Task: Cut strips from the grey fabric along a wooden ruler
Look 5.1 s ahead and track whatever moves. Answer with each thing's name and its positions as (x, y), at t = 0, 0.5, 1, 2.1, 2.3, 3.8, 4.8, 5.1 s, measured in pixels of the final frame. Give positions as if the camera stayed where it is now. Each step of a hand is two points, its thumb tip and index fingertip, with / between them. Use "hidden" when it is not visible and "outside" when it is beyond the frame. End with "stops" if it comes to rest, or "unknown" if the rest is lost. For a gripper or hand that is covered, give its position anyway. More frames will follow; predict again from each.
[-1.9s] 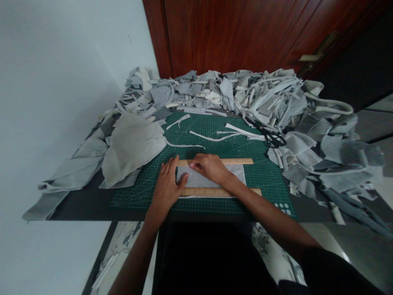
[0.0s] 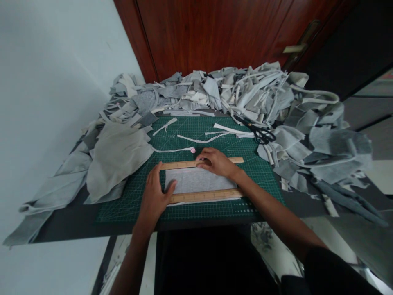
wooden ruler: (201, 163) (205, 157) (205, 157) (212, 173) (210, 184) (182, 187) (190, 169) (192, 165)
left hand: (174, 180)/(164, 163) (176, 186)/(182, 181) (196, 180)/(201, 173) (198, 199)/(206, 192) (194, 200)/(204, 197) stops
right hand: (198, 166)/(196, 162) (255, 139)/(252, 135) (259, 137)/(259, 131) (243, 174)/(240, 171) (245, 187)/(240, 183) (209, 187)/(203, 181) (215, 169)/(211, 165) (214, 167)/(210, 164)

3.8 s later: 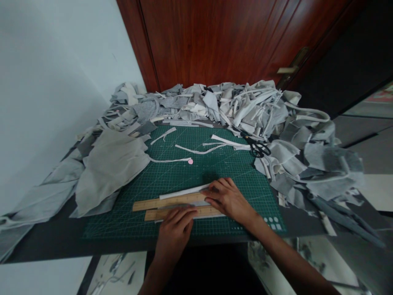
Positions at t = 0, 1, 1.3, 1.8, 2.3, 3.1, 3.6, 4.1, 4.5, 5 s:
wooden ruler: (178, 201) (188, 182) (189, 177) (191, 177) (194, 177) stops
black scissors: (254, 144) (254, 144) (254, 144) (254, 144) (254, 144) (253, 143) (259, 138) (264, 156) (269, 176) (265, 176)
left hand: (189, 214)/(201, 212) (189, 214)/(199, 212) (189, 214)/(200, 212) (188, 214)/(199, 212) (190, 181)/(200, 176) (189, 182)/(200, 179) (189, 182)/(201, 179) (191, 181)/(200, 178) stops
right hand: (206, 201)/(200, 194) (213, 181)/(209, 178) (212, 180)/(208, 176) (216, 176)/(208, 173) (216, 175)/(208, 173) (255, 150)/(255, 146) (268, 146)/(269, 141) unknown

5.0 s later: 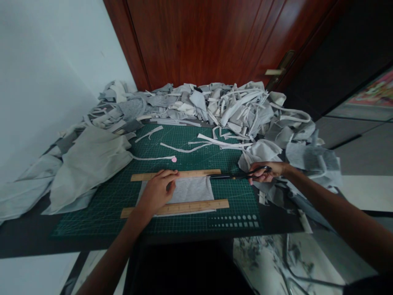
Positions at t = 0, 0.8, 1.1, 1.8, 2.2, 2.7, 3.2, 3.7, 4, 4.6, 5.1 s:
black scissors: (246, 176) (240, 177) (239, 175) (239, 175) (235, 174) (234, 173) (234, 173) (236, 174) (236, 174) (235, 175) (227, 173)
left hand: (173, 180)/(181, 177) (183, 188)/(181, 178) stops

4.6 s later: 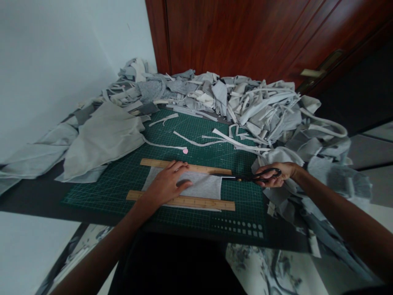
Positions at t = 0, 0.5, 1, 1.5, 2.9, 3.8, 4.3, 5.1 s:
black scissors: (246, 178) (238, 175) (237, 174) (236, 175) (231, 174) (227, 175) (225, 176) (224, 175)
right hand: (260, 179)/(263, 185) (252, 172)/(255, 181) (252, 174)/(255, 181) (251, 178)/(254, 182) (245, 176)/(248, 180) (240, 175)/(245, 181) (237, 176)/(241, 182) (238, 179)/(241, 182)

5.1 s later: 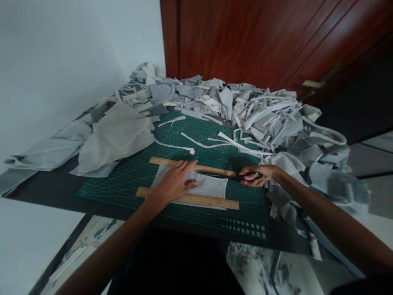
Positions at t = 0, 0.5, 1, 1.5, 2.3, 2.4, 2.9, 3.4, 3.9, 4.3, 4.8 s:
black scissors: (229, 176) (226, 176) (223, 175) (223, 175) (218, 175) (218, 175) (218, 175) (214, 175) (213, 176) stops
left hand: (199, 181)/(197, 162) (198, 181)/(196, 159) (198, 181)/(196, 158) (197, 181)/(196, 158) (198, 181)/(196, 158) (198, 181)/(196, 159) (199, 180)/(198, 162) (199, 181)/(203, 169) (196, 181)/(205, 170) (195, 182)/(208, 173) (195, 182)/(208, 172)
right hand: (243, 180)/(245, 184) (237, 176)/(240, 182) (235, 177)/(238, 182) (235, 179)/(238, 182) (229, 178)/(232, 181) (229, 178)/(232, 181) (229, 180)/(233, 181) (224, 180)/(230, 180) (221, 179)/(226, 181) stops

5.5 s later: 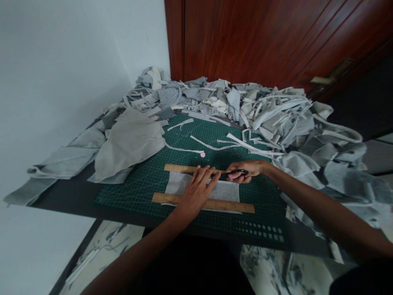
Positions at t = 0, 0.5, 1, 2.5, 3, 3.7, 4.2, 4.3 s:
black scissors: (218, 174) (215, 173) (212, 174) (208, 174) (204, 174) (212, 172) (262, 157) (263, 157)
right hand: (228, 176)/(234, 179) (226, 177)/(231, 180) (224, 176)/(232, 177) (220, 176)/(228, 174) (216, 176)/(223, 174) (225, 179)/(230, 178) (270, 169)/(264, 162) (274, 169)/(267, 161)

